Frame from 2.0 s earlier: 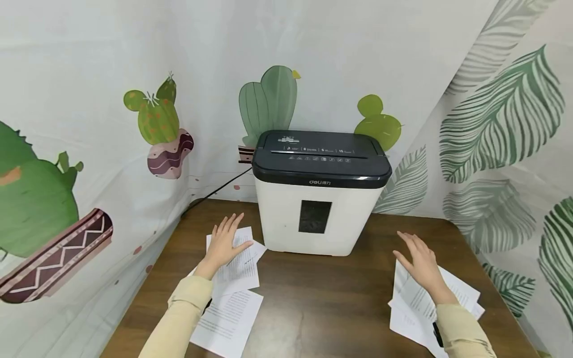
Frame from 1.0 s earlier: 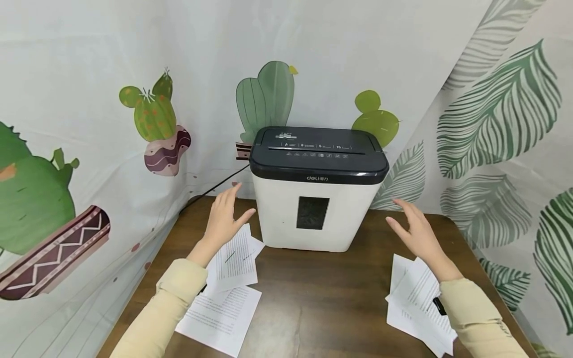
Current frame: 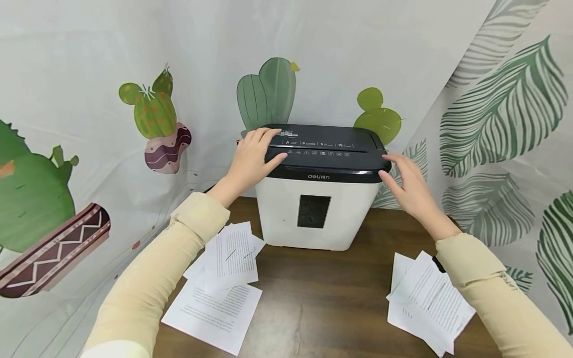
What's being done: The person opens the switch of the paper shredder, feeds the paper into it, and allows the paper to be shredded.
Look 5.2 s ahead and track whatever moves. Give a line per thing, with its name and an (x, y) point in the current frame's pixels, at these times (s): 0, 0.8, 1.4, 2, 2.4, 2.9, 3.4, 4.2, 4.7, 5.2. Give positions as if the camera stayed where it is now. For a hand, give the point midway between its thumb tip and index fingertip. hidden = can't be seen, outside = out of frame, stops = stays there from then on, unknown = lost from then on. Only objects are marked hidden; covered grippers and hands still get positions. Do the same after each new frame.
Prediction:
left hand: (285, 142) (301, 139) (298, 136) (296, 137) (298, 137) (299, 138) (297, 136) (286, 138) (273, 152) (257, 166)
right hand: (385, 164) (364, 151) stops

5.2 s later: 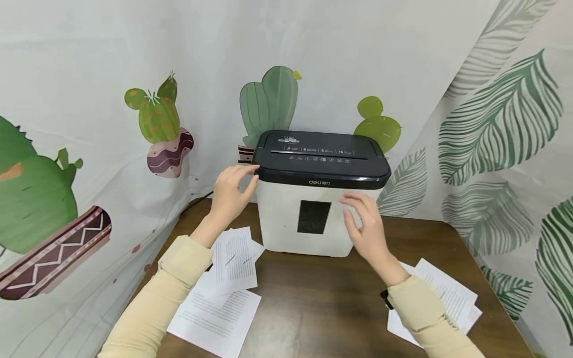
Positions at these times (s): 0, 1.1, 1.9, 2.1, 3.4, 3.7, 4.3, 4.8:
printed sheet with diagonal pen marks: (232, 261) (234, 260) (238, 264) (241, 266) (236, 262) (240, 265) (263, 260) (281, 253)
left hand: (259, 171) (229, 234) (224, 246) (220, 250) (213, 258) (213, 261) (234, 261) (250, 257)
right hand: (346, 204) (288, 281) (283, 292) (285, 292) (304, 282) (310, 282) (313, 273) (316, 264)

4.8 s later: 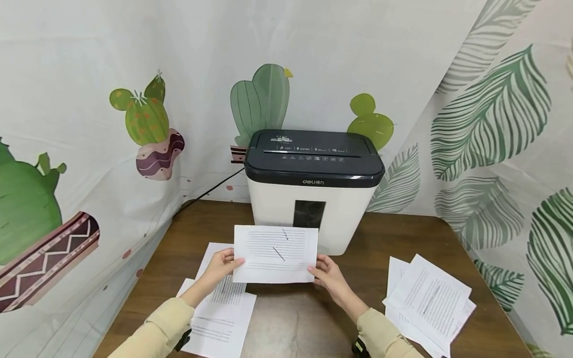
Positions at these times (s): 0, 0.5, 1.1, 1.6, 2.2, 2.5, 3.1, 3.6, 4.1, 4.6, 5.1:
printed sheet with diagonal pen marks: (276, 254) (290, 251) (302, 242) (306, 228) (312, 198) (315, 179) (319, 130) (320, 128) (315, 127) (319, 130) (314, 137)
left hand: (245, 259) (258, 258) (264, 250) (264, 233) (264, 200) (265, 181) (267, 133) (272, 127) (270, 128) (273, 123) (270, 129)
right hand: (311, 264) (322, 257) (336, 250) (345, 237) (361, 208) (366, 188) (371, 144) (368, 137) (365, 137) (364, 143) (365, 137)

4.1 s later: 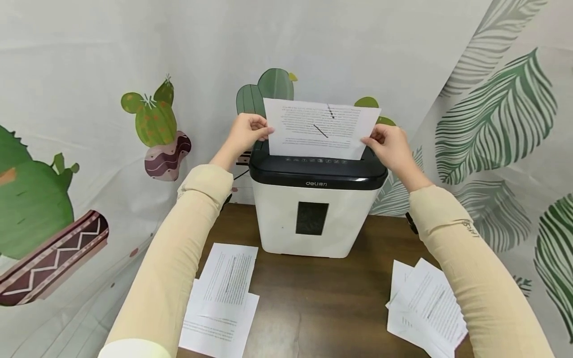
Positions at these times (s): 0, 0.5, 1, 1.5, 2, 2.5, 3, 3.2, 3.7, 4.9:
printed sheet with diagonal pen marks: (319, 129) (323, 132) (317, 139) (317, 143) (315, 146) (316, 151) hidden hidden hidden hidden
left hand: (274, 131) (277, 126) (275, 132) (275, 138) (275, 144) (278, 144) (277, 144) (272, 145) (252, 147) (250, 228)
right hand: (368, 139) (367, 146) (368, 139) (365, 147) (363, 153) (362, 152) (362, 151) (361, 152) (363, 158) (334, 231)

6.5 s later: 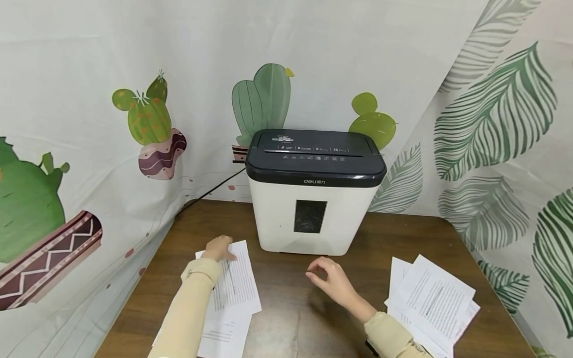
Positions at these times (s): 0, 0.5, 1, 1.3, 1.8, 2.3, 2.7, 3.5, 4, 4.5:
printed sheet with one struck-through line: (229, 279) (234, 276) (251, 273) (269, 263) (290, 261) (303, 257) (307, 251) (308, 229) (310, 202) (318, 171)
left hand: (236, 251) (228, 249) (238, 247) (248, 245) (264, 246) (276, 247) (278, 251) (271, 230) (269, 205) (270, 174)
right hand: (309, 275) (310, 276) (314, 273) (321, 269) (324, 265) (332, 264) (338, 258) (349, 243) (358, 216) (367, 186)

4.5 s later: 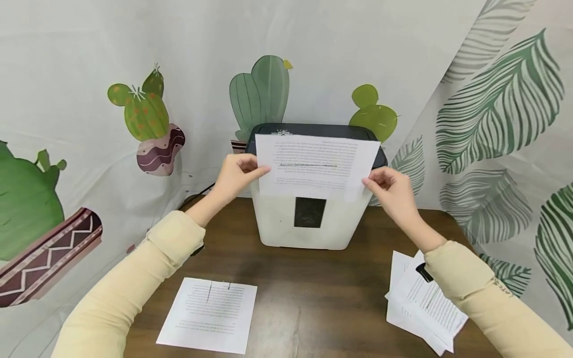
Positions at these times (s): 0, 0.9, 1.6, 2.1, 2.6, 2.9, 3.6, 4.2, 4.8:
printed sheet with one struck-through line: (315, 168) (317, 120) (317, 120) (315, 129) (315, 133) (315, 135) (315, 142) hidden hidden
left hand: (268, 170) (270, 121) (274, 121) (275, 124) (277, 127) (277, 129) (277, 133) (277, 135) (256, 143)
right hand: (367, 181) (372, 132) (368, 131) (365, 140) (367, 134) (365, 138) (363, 142) (362, 143) (368, 151)

